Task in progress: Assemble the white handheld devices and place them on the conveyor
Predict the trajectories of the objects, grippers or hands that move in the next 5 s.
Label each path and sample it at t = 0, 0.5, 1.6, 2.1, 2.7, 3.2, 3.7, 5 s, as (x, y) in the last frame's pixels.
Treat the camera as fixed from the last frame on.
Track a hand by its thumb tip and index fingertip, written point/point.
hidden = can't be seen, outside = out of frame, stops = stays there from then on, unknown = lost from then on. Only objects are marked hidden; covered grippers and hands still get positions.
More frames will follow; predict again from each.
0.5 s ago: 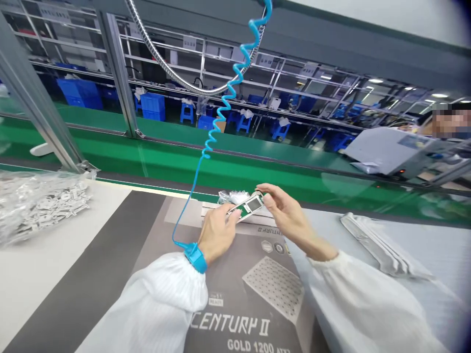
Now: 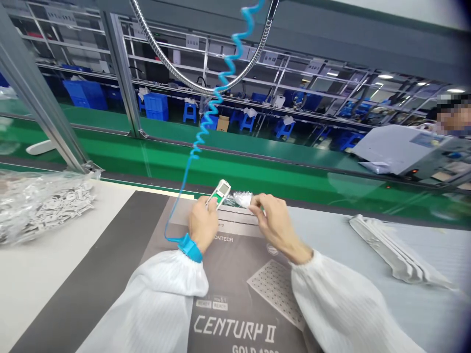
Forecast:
white handheld device body: (218, 195) (221, 189) (235, 220) (234, 213) (257, 225) (252, 220) (246, 218) (101, 150)
white curved plastic cover: (377, 247) hidden (241, 213) (239, 209) (255, 222) (251, 218) (245, 219) (101, 149)
right hand: (252, 205)/(251, 211) (336, 214)/(333, 215) (250, 236)/(245, 209) (251, 217)/(253, 199) (288, 201)/(263, 206) (282, 201)/(266, 206) (264, 207)/(252, 210) (250, 224)/(251, 210)

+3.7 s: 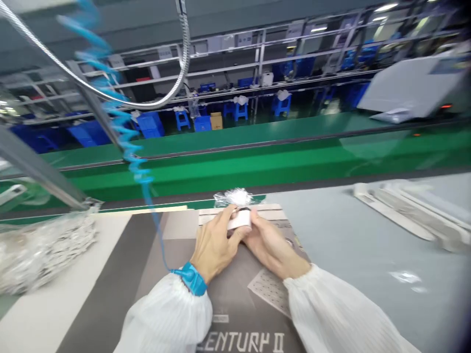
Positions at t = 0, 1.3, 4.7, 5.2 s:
white handheld device body: (240, 219) (90, 189) stops
white curved plastic cover: (240, 220) (90, 188) stops
left hand: (247, 229)/(238, 211) (222, 223)/(221, 213) unknown
right hand: (249, 206)/(239, 211) (240, 226)/(242, 210) unknown

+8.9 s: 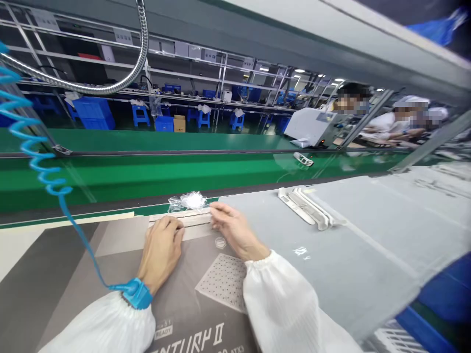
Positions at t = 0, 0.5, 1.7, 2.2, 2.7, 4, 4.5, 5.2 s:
white curved plastic cover: (296, 207) (289, 201) (266, 217) (266, 217) (256, 213) (265, 220) stops
stack of white curved plastic covers: (314, 206) (309, 201) (282, 212) (279, 212) (268, 208) (281, 214) stops
left hand: (182, 227)/(185, 230) (181, 228)/(185, 231) (180, 228)/(185, 231) (180, 228)/(185, 232) (180, 229)/(185, 231) (164, 222)/(164, 213) (174, 226)/(175, 217) (176, 225)/(177, 221)
right hand: (213, 208)/(211, 206) (298, 209)/(298, 210) (292, 203)/(293, 202) (294, 205)/(294, 209) (261, 221)/(265, 201) (175, 224)/(176, 216) (182, 228)/(183, 212) (184, 231)/(185, 212)

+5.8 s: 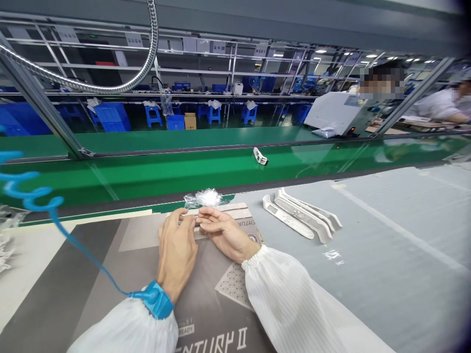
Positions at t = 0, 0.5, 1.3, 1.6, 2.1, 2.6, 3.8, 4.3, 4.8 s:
white handheld device body: (260, 156) (260, 156) (260, 156) (260, 156) (260, 156) (260, 156) (260, 156) (172, 168) (165, 228)
left hand: (190, 222)/(196, 221) (190, 221)/(188, 202) (187, 223)/(185, 208) (186, 225)/(191, 212) (187, 225)/(192, 213) (187, 224)/(191, 209) (180, 219)/(178, 201) (183, 225)/(187, 205) (197, 219)/(201, 215)
right hand: (201, 229)/(201, 212) (201, 229)/(201, 212) (200, 229)/(201, 213) (200, 231)/(199, 214) (200, 231)/(199, 214) (199, 231)/(199, 214) (211, 187)/(211, 180) (191, 171)/(191, 165) (210, 201)/(206, 191)

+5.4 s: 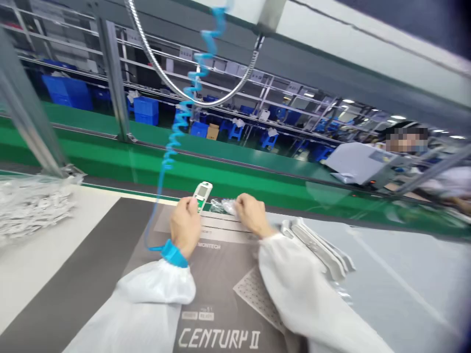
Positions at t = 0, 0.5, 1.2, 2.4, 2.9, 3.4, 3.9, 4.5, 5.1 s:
white handheld device body: (201, 196) (209, 208) (247, 212) (269, 214) (186, 168) (182, 171) stops
white curved plastic cover: (298, 245) (300, 245) (232, 216) (253, 218) (185, 167) (187, 171) stops
left hand: (195, 201)/(198, 202) (210, 200)/(206, 205) (229, 224)/(228, 212) (239, 227)/(231, 214) (171, 172)/(168, 171) (198, 207)/(193, 202) (197, 213)/(196, 210) (224, 221)/(225, 218) (230, 225)/(230, 220)
right hand: (237, 204)/(237, 209) (291, 226)/(284, 221) (237, 217)/(231, 214) (245, 210)/(233, 215) (242, 212)/(236, 214) (237, 217)/(233, 214) (231, 230)/(232, 218) (251, 215)/(240, 209) (249, 213)/(234, 211)

